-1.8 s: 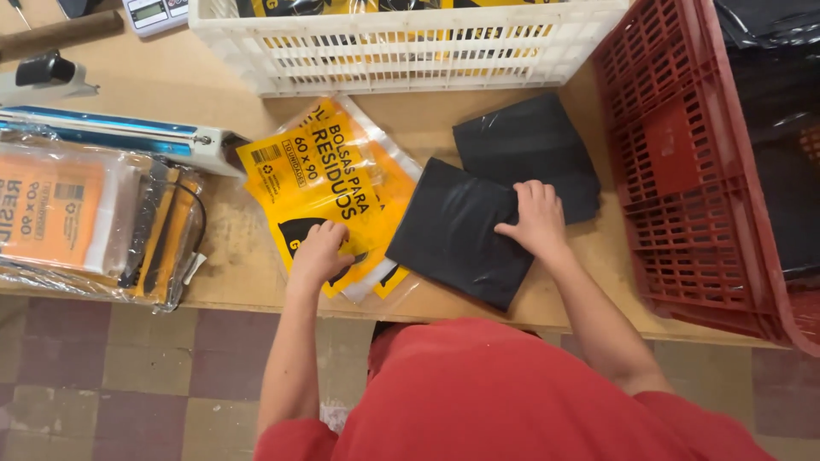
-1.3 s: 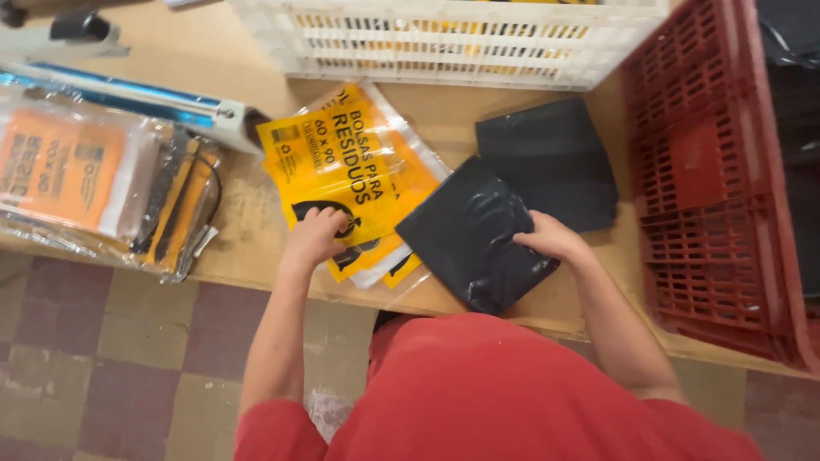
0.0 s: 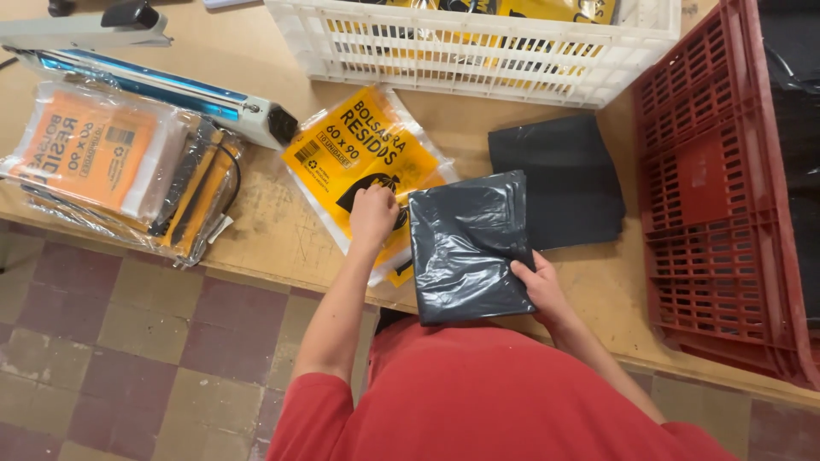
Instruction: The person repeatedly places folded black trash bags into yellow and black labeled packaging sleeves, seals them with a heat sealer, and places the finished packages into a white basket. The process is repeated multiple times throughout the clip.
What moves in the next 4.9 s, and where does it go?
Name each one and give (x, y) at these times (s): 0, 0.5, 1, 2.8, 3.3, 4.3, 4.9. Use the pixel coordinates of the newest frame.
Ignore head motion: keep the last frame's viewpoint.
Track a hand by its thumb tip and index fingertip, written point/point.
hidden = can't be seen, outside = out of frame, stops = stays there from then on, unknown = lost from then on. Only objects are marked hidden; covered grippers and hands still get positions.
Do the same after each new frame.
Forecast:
folded black trash bags: (470, 248) (470, 251) (432, 265) hidden hidden hidden hidden
folded black trash bags: (559, 181) (559, 181) (559, 181) (559, 181) (558, 180) (519, 224) (506, 240)
yellow printed packaging sleeve: (359, 166) (362, 167) (365, 160) hidden outside hidden hidden
yellow printed packaging sleeve: hidden hidden hidden (391, 192) (382, 186) (374, 186) (373, 179)
right hand: (510, 263)/(510, 251) (509, 263)/(507, 246) (447, 255)/(443, 236) (500, 233)/(515, 205) (514, 227)/(517, 214) (539, 226)/(566, 211) (542, 245)/(544, 235)

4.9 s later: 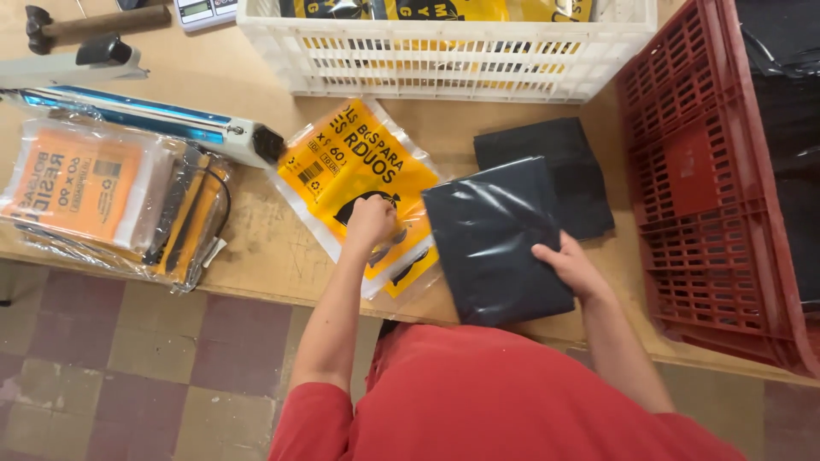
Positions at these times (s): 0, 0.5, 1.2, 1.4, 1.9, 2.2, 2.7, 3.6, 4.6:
folded black trash bags: (497, 242) (445, 261) (421, 267) (417, 269) (422, 273) (434, 317) hidden hidden hidden
folded black trash bags: (553, 166) (553, 166) (553, 166) (553, 166) (553, 166) (553, 166) (553, 166) (529, 186) (520, 195)
yellow printed packaging sleeve: (363, 190) (366, 170) (365, 179) (386, 188) (403, 196) (419, 256) (455, 243) outside outside
yellow printed packaging sleeve: hidden hidden hidden hidden (322, 176) (322, 176) (322, 176) (348, 188) (349, 200)
left hand: (390, 211)/(390, 221) (400, 209)/(395, 205) (360, 248)/(349, 232) (350, 267)/(348, 253) (371, 274)/(366, 284) (390, 339)/(383, 354) (382, 256)/(399, 229) (391, 233)/(388, 227) (496, 203)/(494, 209)
right hand: (534, 245)/(535, 234) (467, 257)/(465, 243) (437, 196)/(439, 204) (450, 232)/(461, 239) (470, 246)/(477, 252) (498, 301)/(500, 310) (531, 298)/(507, 306) (552, 199)/(595, 184) (562, 217)/(574, 237)

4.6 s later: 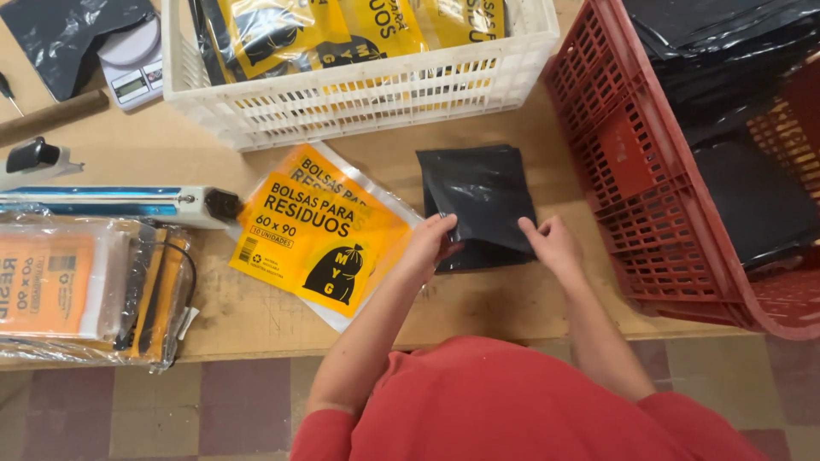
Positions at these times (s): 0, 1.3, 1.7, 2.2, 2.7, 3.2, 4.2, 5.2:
folded black trash bags: (477, 207) (457, 261) (451, 256) (447, 251) (412, 278) (390, 289) (396, 343) hidden
yellow printed packaging sleeve: (311, 246) (298, 230) (294, 229) (298, 227) (294, 222) (304, 215) (379, 284) (277, 61)
left hand: (455, 220)/(455, 226) (360, 260)/(356, 262) (366, 251)/(355, 247) (358, 243)/(355, 246) (375, 240)/(359, 230) (345, 271)/(334, 257) (355, 358)/(355, 348) unknown
right hand: (520, 221)/(537, 237) (483, 231)/(474, 215) (485, 224)/(478, 212) (477, 223)/(474, 215) (427, 250)/(421, 238) (387, 205)/(394, 201) (447, 296)/(448, 304) (467, 246)/(477, 220)

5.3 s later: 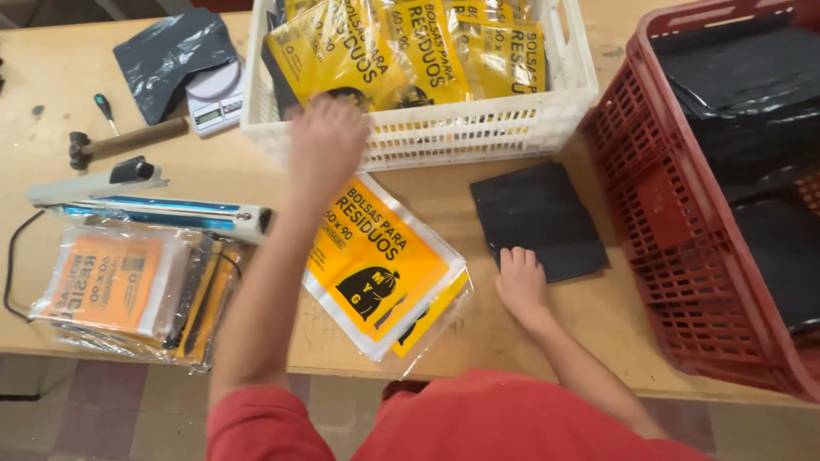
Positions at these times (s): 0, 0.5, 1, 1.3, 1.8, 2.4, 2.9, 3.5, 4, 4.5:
folded black trash bags: (538, 224) (491, 261) (481, 287) (485, 286) (501, 285) (502, 295) (499, 301) (486, 319) (462, 320) (440, 326)
yellow printed packaging sleeve: (369, 259) (369, 259) (369, 259) (369, 259) (355, 255) (355, 253) (358, 245) stops
left hand: (353, 138)/(356, 120) (451, 277)/(444, 277) (481, 283)/(485, 270) (448, 303)/(447, 294) (393, 299)/(386, 297) (402, 280)/(400, 282) (398, 278)/(401, 278) (401, 272)/(400, 274) (422, 283)/(403, 271) (411, 281)/(412, 279)
right hand: (504, 275)/(506, 258) (479, 313)/(465, 302) (508, 263)/(505, 253) (519, 265)/(511, 256) (508, 273)/(519, 267) (529, 274)/(524, 258) (527, 286)/(523, 271) (512, 305)/(509, 294) (479, 302)/(473, 288) (449, 284)/(450, 267)

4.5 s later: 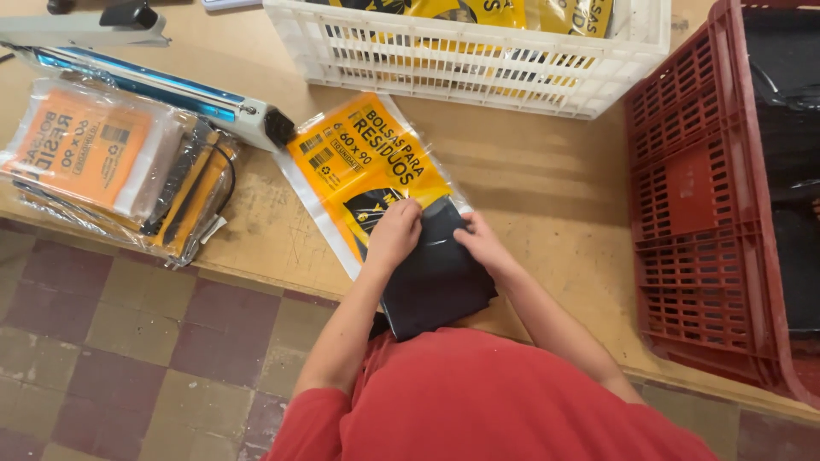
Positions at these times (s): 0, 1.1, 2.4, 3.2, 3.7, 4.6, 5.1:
yellow printed packaging sleeve: (369, 166) (442, 242) outside outside outside outside outside
left hand: (416, 219)/(417, 217) (399, 309)/(387, 293) outside outside outside outside outside
right hand: (454, 231)/(457, 215) (495, 289)/(496, 297) outside outside outside outside outside

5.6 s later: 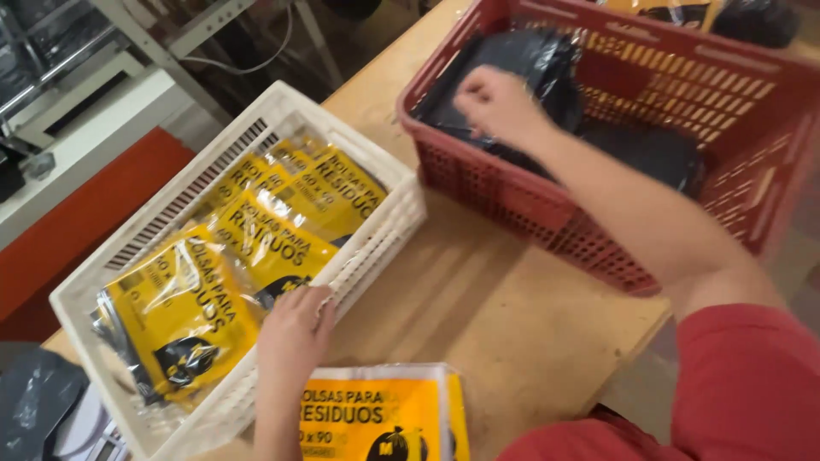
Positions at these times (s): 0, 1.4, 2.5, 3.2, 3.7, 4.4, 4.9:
thick stack of black trash bags: (506, 83) (462, 108) (452, 120) (457, 115) (467, 121) (485, 132) (501, 122)
left hand: (329, 306)/(331, 294) (492, 120)/(497, 96) (522, 87)/(513, 21) (521, 90)/(512, 76) (503, 54)/(472, 50) (511, 43)/(468, 66) (556, 8)/(525, 50)
right hand: (458, 105)/(457, 108) (523, 24)/(543, 29) (531, 50)/(531, 60) (539, 8)/(538, 43) (538, 89)/(541, 65) (569, 89)/(576, 102) (556, 113)/(537, 142)

